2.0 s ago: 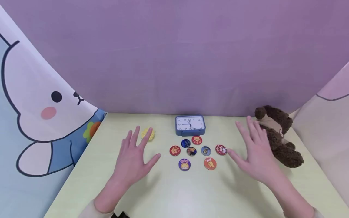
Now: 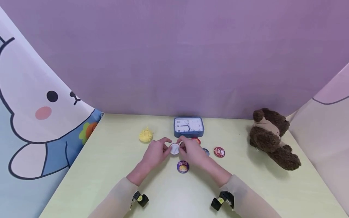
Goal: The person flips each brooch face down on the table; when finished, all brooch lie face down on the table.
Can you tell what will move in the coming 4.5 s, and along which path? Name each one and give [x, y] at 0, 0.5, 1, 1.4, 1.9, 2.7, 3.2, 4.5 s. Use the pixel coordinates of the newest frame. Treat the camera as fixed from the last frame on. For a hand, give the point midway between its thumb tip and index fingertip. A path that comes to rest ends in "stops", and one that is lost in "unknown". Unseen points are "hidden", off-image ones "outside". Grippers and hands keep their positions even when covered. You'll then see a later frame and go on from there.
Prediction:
left hand: [170, 146] [172, 149] [172, 154] [173, 155] [179, 168] [181, 160] [181, 164] [183, 162]
right hand: [176, 147] [174, 152] [175, 155] [181, 153] [187, 168] [188, 163] [187, 162] [190, 163]

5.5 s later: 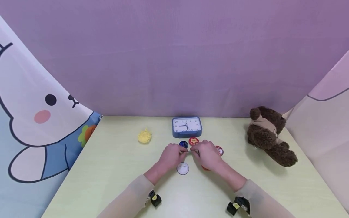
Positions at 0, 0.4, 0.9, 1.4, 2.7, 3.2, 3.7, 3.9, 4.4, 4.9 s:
left hand: [187, 153] [187, 150] [190, 153] [189, 155] [180, 147] [182, 146] [179, 147] [180, 148] [178, 142] [179, 142]
right hand: [190, 152] [192, 150] [192, 149] [189, 156] [187, 150] [186, 147] [185, 147] [185, 147] [183, 142] [181, 146]

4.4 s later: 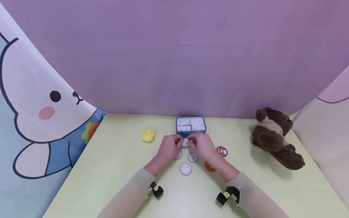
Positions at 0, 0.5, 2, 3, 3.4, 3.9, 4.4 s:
left hand: [182, 141] [183, 142] [192, 145] [195, 136] [197, 141] [197, 144] [196, 145]
right hand: [187, 142] [185, 146] [199, 144] [203, 140] [203, 140] [201, 142] [201, 143]

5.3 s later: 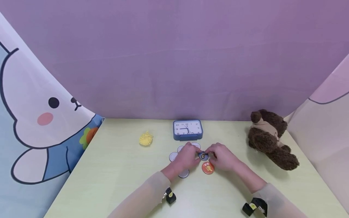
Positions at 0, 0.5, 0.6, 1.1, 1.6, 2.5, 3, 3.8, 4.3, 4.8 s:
left hand: [201, 156] [201, 151] [201, 150] [202, 151] [201, 156] [204, 169] [205, 166] [204, 171] [201, 173] [208, 158]
right hand: [207, 157] [206, 153] [206, 151] [206, 150] [205, 154] [213, 168] [211, 168] [209, 168] [206, 171] [222, 156]

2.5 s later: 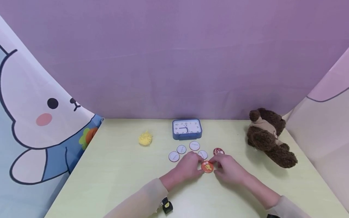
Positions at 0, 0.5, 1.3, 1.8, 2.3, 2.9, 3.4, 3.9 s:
left hand: [203, 168] [205, 165] [204, 170] [201, 172] [208, 157] [213, 154] [217, 151] [217, 148]
right hand: [212, 167] [211, 167] [209, 167] [205, 170] [221, 154] [220, 155] [223, 153] [222, 149]

